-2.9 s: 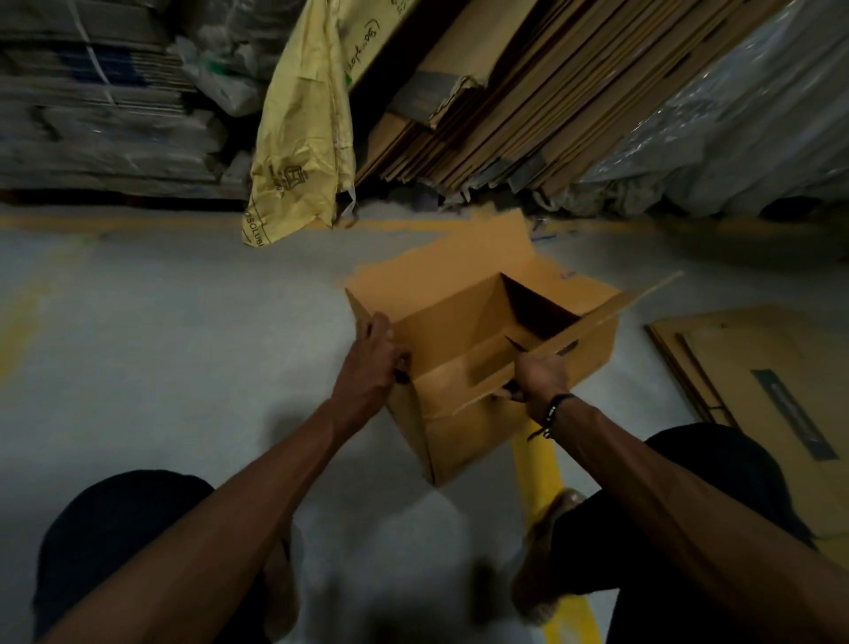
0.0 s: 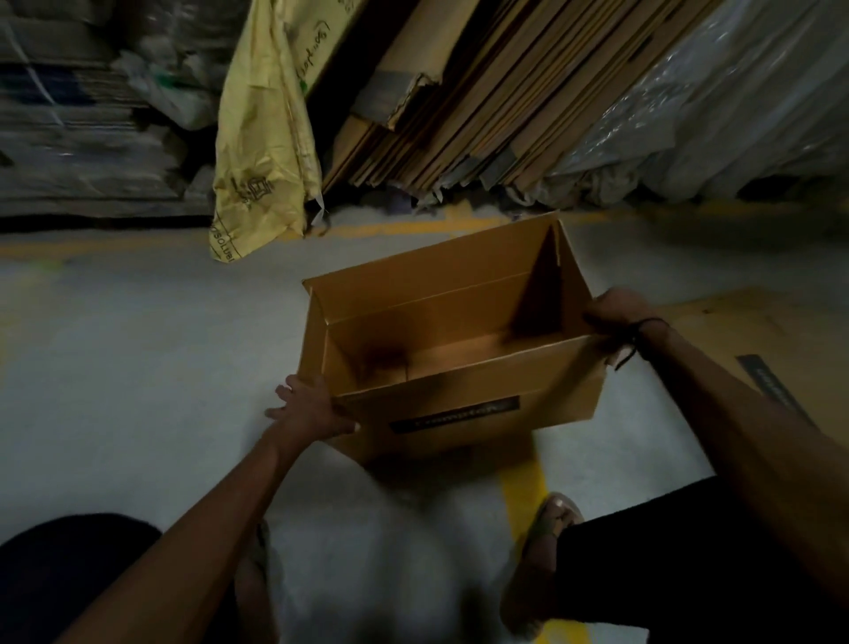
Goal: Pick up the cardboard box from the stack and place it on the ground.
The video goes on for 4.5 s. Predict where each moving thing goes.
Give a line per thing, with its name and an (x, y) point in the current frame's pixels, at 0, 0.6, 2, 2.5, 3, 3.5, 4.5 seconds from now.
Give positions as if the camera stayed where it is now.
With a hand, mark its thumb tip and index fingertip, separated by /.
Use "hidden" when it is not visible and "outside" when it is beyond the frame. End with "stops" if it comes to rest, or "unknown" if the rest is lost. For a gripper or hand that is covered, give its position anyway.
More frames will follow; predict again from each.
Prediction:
brown Crompton cardboard box: (451, 348) (381, 346) (571, 290) (530, 333) (523, 364) (488, 387) (481, 392)
left hand: (356, 431)/(319, 377) (479, 310)/(478, 239) (436, 337)/(417, 299) (384, 383)/(366, 368) (410, 299)/(401, 308) (365, 370)/(349, 352) (423, 380)/(424, 377)
right hand: (585, 310)/(598, 321) (441, 273)/(469, 276) (646, 245)/(678, 206) (488, 298)/(529, 261) (417, 358)/(465, 316) (439, 387)/(455, 353) (560, 385)/(569, 393)

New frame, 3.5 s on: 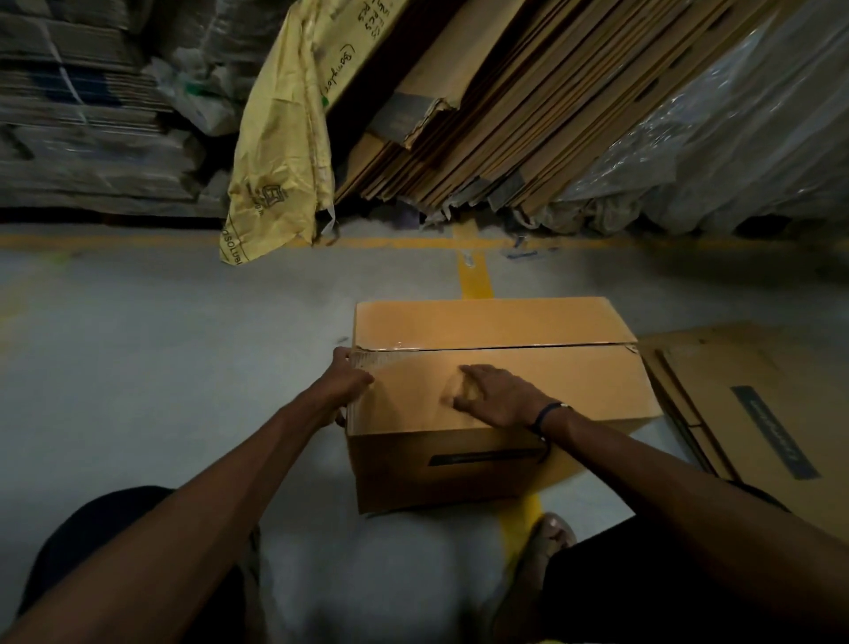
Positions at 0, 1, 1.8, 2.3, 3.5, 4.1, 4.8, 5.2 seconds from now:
brown Crompton cardboard box: (494, 401) (486, 406) (494, 399) (488, 381) (532, 409) (544, 406) (560, 397) (555, 420)
left hand: (373, 377)/(358, 359) (431, 390)/(431, 388) (443, 401)/(427, 383) (393, 365)/(388, 328) (381, 384)/(396, 380) (392, 418)/(437, 394) (394, 415)/(440, 381) (393, 417)/(429, 388)
right hand: (446, 398)/(462, 366) (564, 403)/(571, 412) (577, 387)/(622, 367) (640, 344)/(631, 370) (687, 376)/(674, 369) (677, 320)/(643, 356) (638, 321)/(626, 354) (624, 383)/(614, 381)

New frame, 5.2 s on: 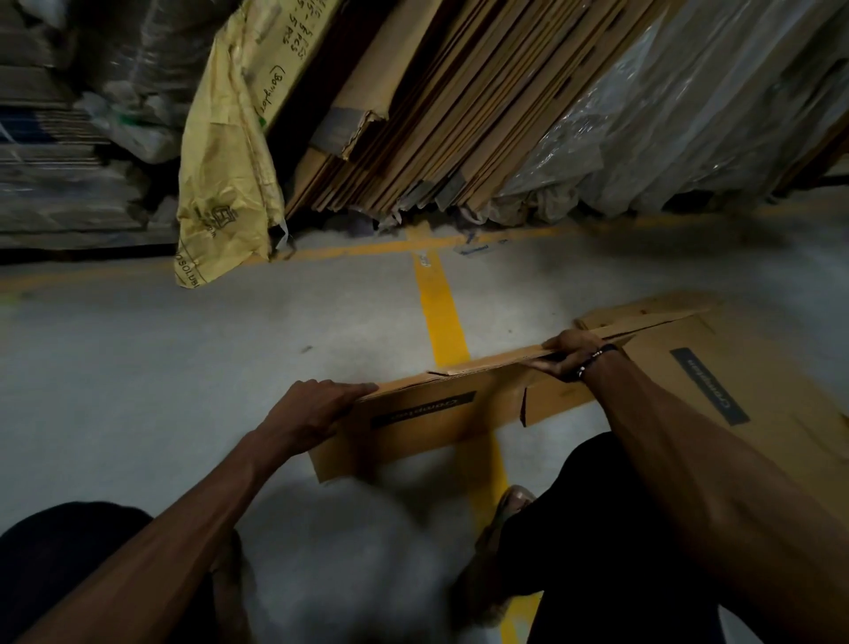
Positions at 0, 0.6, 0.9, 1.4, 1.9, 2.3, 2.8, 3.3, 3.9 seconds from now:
brown Crompton cardboard box: (491, 392) (515, 333) (571, 326) (656, 321) (767, 340) outside (768, 431) (751, 431) (749, 422)
left hand: (343, 408)/(374, 377) (353, 384)/(321, 383) (360, 359)/(302, 368) (494, 268)/(479, 291) (646, 285)/(624, 279) (789, 303)/(775, 300) (677, 382)/(684, 386) (641, 400)/(641, 403) (663, 382)/(658, 402)
right hand: (550, 352)/(542, 351) (549, 335)/(543, 327) (587, 329)/(588, 324) (646, 327)/(654, 323) (811, 360)/(823, 362) outside (763, 470)/(767, 472) (728, 510)/(725, 512) (746, 497)/(741, 499)

